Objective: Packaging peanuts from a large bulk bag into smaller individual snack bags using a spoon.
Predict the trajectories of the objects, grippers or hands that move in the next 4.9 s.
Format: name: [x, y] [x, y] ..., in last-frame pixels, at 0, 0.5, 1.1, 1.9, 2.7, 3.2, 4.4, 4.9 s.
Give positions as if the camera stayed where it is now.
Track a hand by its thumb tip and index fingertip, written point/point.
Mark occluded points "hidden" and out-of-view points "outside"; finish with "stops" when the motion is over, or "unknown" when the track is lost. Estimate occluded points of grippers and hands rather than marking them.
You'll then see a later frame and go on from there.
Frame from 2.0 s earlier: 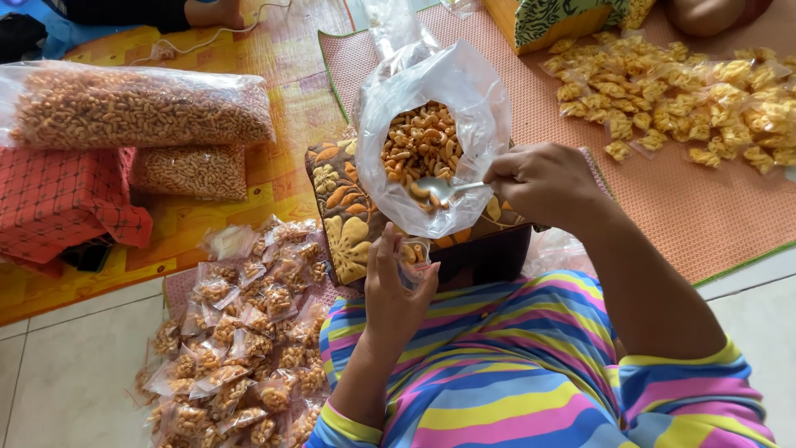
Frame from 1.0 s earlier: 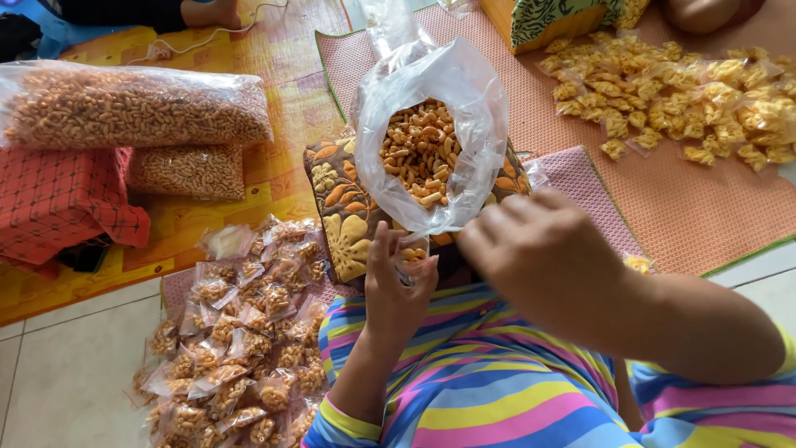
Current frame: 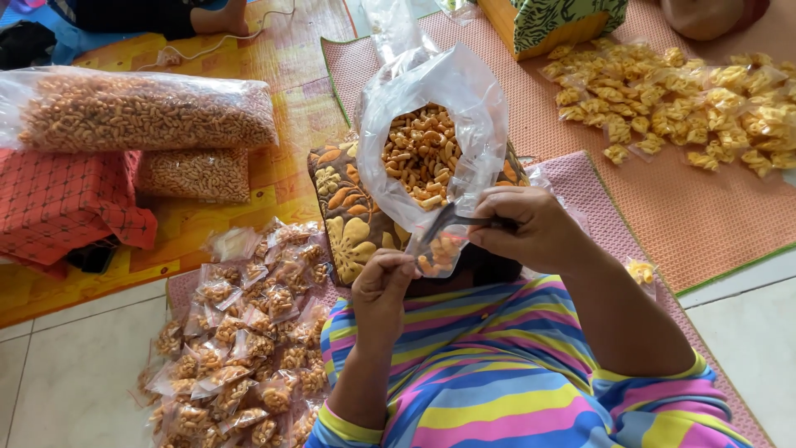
metal spoon: [460, 220] [429, 261] [430, 262] [435, 145] [438, 172] [466, 201] [431, 255] [428, 251]
small clear zip bag: [437, 251] [438, 271] [431, 278] [409, 270] [405, 262] [404, 261] [418, 266] [419, 264]
left hand: [412, 265]/[413, 262] [467, 280]/[466, 271] [463, 310]/[467, 251] [419, 295]/[412, 239] [433, 278]/[397, 236] [435, 273]/[395, 233] [434, 274]/[409, 243] [429, 280]/[422, 248]
right hand: [471, 239]/[478, 242] [459, 254]/[460, 259] [458, 252]/[459, 261] [456, 160]/[454, 157] [457, 176]/[456, 179] [501, 195]/[487, 202] [467, 255]/[468, 252] [466, 253]/[466, 245]

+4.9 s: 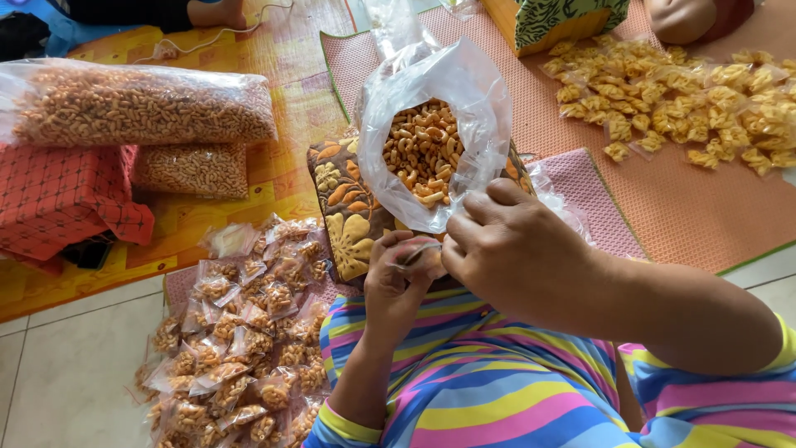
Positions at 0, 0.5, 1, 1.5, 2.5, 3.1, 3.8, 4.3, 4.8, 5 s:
metal spoon: [430, 248] [447, 242] [439, 156] [426, 178] [442, 170] [450, 234] [441, 186] [410, 215] [407, 224] [406, 231]
small clear zip bag: [420, 261] [417, 267] [404, 263] [401, 263] [398, 260] [416, 255] [424, 274] [430, 276] stops
left hand: [430, 277]/[424, 245] [438, 281]/[434, 249] [432, 275]/[423, 246] [437, 279]/[416, 236] [436, 267]/[410, 235] [439, 258]/[410, 230] [431, 278]/[437, 249] [452, 298]/[442, 251] [453, 296]/[444, 260] [453, 295]/[446, 260]
right hand: [469, 250]/[469, 242] [477, 243]/[485, 240] [469, 159]/[463, 158] [454, 177]/[449, 177] [464, 172]/[457, 178] [479, 221]/[478, 230] [505, 223]/[457, 212] [448, 257]/[442, 261] [441, 275]/[435, 265] [442, 278]/[434, 271]

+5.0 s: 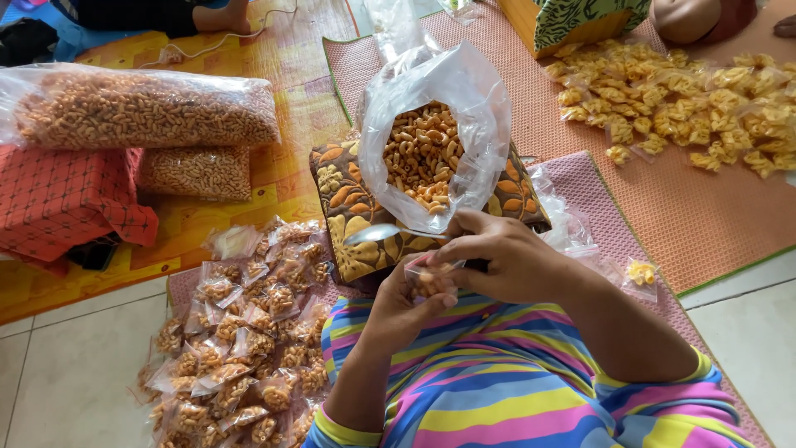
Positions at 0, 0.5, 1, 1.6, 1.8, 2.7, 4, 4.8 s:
metal spoon: [408, 231] [421, 213] [428, 215] [441, 211] [442, 212] [438, 227] [427, 242] [624, 161]
small clear zip bag: [433, 279] [435, 279] [430, 277] [439, 275] [443, 274] [441, 283] [448, 291] [317, 278]
left hand: [454, 295]/[447, 261] [428, 271]/[445, 262] [422, 270]/[430, 276] [417, 270]/[414, 274] [417, 271]/[416, 276] [422, 282]/[418, 278] [444, 281]/[444, 284] [293, 285]/[296, 285]
right hand: [443, 278]/[436, 272] [448, 262]/[453, 258] [453, 263]/[458, 264] [458, 261]/[465, 263] [460, 261]/[467, 263] [452, 265]/[457, 270] [441, 279]/[456, 284] [602, 199]/[600, 185]

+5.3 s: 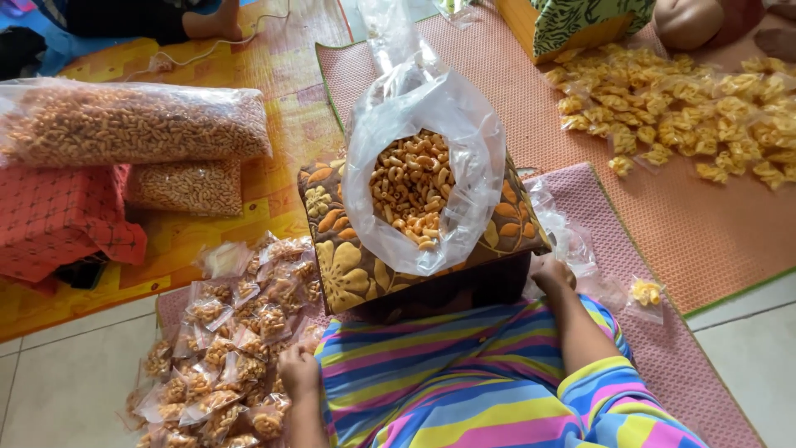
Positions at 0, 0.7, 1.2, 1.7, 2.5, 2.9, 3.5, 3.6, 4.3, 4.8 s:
metal spoon: [597, 206] [562, 234] [550, 231] [454, 276] [485, 260] [514, 250] [489, 297] [472, 314] [458, 300] [475, 302]
small clear zip bag: hidden hidden [520, 277] [456, 300] [454, 310] [429, 326] [460, 332] [453, 332] [434, 305] [434, 317]
left hand: [299, 352]/[306, 350] [300, 326]/[299, 317] [478, 326]/[472, 267] [459, 330]/[449, 304] [438, 331]/[426, 291] [405, 314]/[416, 292] [442, 334]/[431, 306] [444, 336]/[438, 310] [447, 334]/[439, 320] [442, 337]/[443, 329]
right hand: [537, 273]/[545, 267] [565, 254]/[561, 251] [583, 301]/[575, 281] [496, 327]/[484, 276] [463, 292]/[465, 285] [482, 282]/[483, 264] [475, 311]/[461, 292] [476, 323]/[458, 312] [445, 332]/[448, 328] [461, 314]/[460, 309]

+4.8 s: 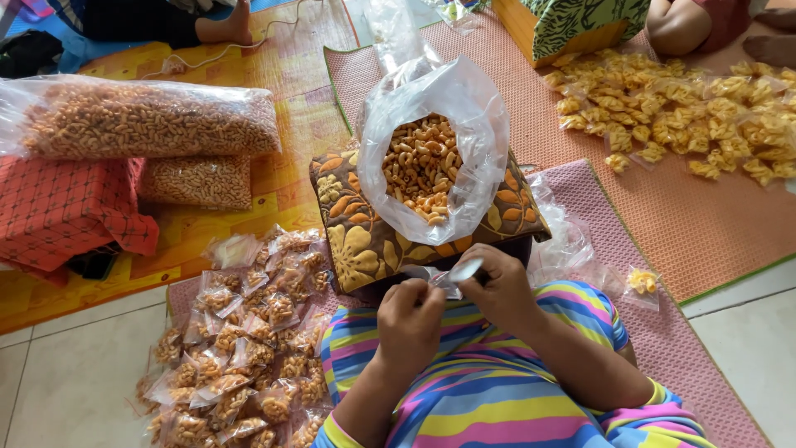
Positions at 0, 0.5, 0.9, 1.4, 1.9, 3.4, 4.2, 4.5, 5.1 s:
metal spoon: [470, 270] [460, 178] [429, 146] [416, 183] [427, 186] [432, 165] [429, 188] [451, 186] [461, 247]
small clear zip bag: [433, 281] [430, 279] [429, 273] [422, 285] [409, 280] [410, 273] [408, 273] [407, 273] [425, 273]
left hand: [440, 298]/[441, 288] [436, 291]/[429, 294] [428, 294]/[424, 298] [426, 295]/[413, 297] [427, 287]/[399, 253] [435, 277]/[392, 239] [434, 279]/[389, 239] [434, 278]/[385, 238] [440, 281]/[403, 236]
right hand: [457, 281]/[456, 276] [482, 216]/[473, 196] [445, 159]/[449, 155] [438, 192]/[443, 191] [448, 191]/[445, 190] [451, 163]/[459, 168] [446, 193]/[448, 191] [470, 187]/[465, 189] [483, 236]/[490, 236]

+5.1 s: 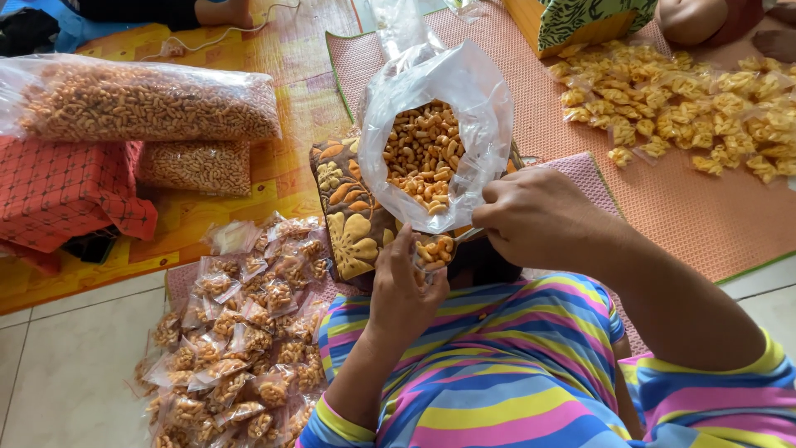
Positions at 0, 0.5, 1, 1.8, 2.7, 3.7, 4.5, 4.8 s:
metal spoon: [466, 236] [439, 245] [438, 156] [447, 176] [445, 186] [428, 186] [460, 223] [425, 240]
small clear zip bag: [429, 263] [424, 264] [412, 257] [413, 257] [412, 258] [407, 258] [413, 258] [416, 261]
left hand: [444, 271]/[408, 224] [450, 264]/[406, 220] [436, 262]/[377, 221] [439, 262]/[382, 221] [438, 263]/[379, 223] [432, 265]/[373, 223] [439, 264]/[383, 225] [439, 263]/[386, 225]
right hand: [489, 226]/[497, 227] [473, 246]/[474, 250] [458, 156]/[461, 159] [472, 184]/[473, 178] [471, 190]/[467, 189] [453, 194]/[451, 191] [493, 211]/[498, 212] [458, 251]/[460, 252]

